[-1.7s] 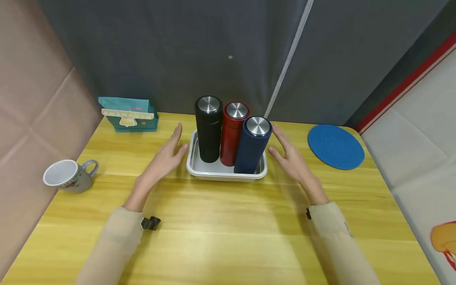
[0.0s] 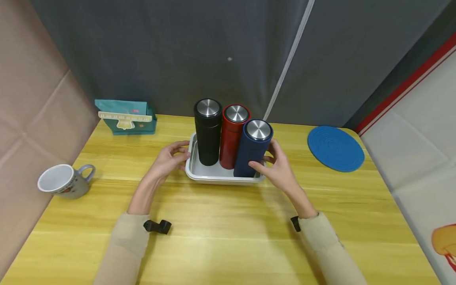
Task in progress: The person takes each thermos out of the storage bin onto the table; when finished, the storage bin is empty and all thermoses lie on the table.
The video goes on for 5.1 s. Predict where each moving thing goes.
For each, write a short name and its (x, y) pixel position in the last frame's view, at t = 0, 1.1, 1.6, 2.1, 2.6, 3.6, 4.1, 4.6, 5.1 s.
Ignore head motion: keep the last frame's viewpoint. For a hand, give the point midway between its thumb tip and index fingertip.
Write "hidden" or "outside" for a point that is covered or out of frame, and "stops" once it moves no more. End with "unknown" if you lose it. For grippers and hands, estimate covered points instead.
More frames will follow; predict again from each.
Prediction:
blue thermos: (252, 149) (264, 129) (281, 109) (293, 105) (285, 114) (280, 114) (278, 114) stops
right hand: (255, 150) (268, 126) (286, 106) (300, 102) (291, 110) (286, 110) (286, 111) (287, 112) (291, 120)

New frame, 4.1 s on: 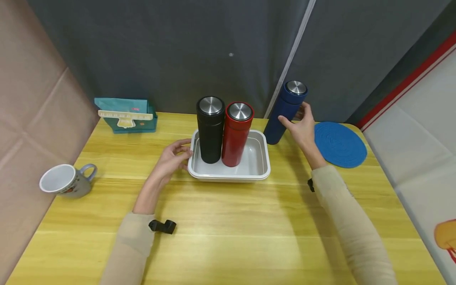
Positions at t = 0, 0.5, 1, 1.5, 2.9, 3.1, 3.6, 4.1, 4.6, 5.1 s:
red thermos: (236, 135) (236, 135) (236, 135) (236, 135) (236, 134) (236, 134) (241, 130) (248, 129) (262, 121) (288, 114)
right hand: (289, 107) (290, 109) (295, 117) (274, 131) (240, 130) (240, 130) (246, 126) (253, 123) (267, 117) (294, 111)

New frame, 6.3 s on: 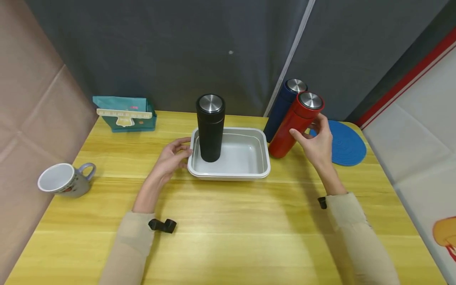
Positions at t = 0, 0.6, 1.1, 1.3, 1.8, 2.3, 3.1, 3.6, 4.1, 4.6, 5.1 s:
right hand: (302, 120) (301, 123) (301, 123) (300, 124) (301, 124) (303, 130) (269, 148) (238, 135) (216, 127) stops

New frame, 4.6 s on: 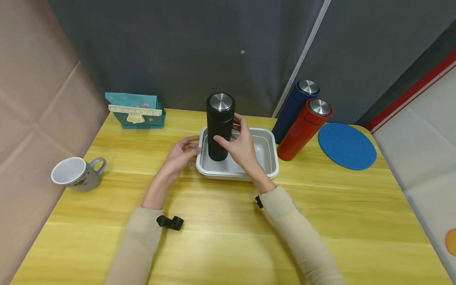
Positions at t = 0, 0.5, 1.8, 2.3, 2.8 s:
black thermos: (219, 127) (220, 131) (248, 125) (284, 120) (318, 125)
right hand: (222, 124) (223, 127) (252, 124) (289, 123) (324, 127)

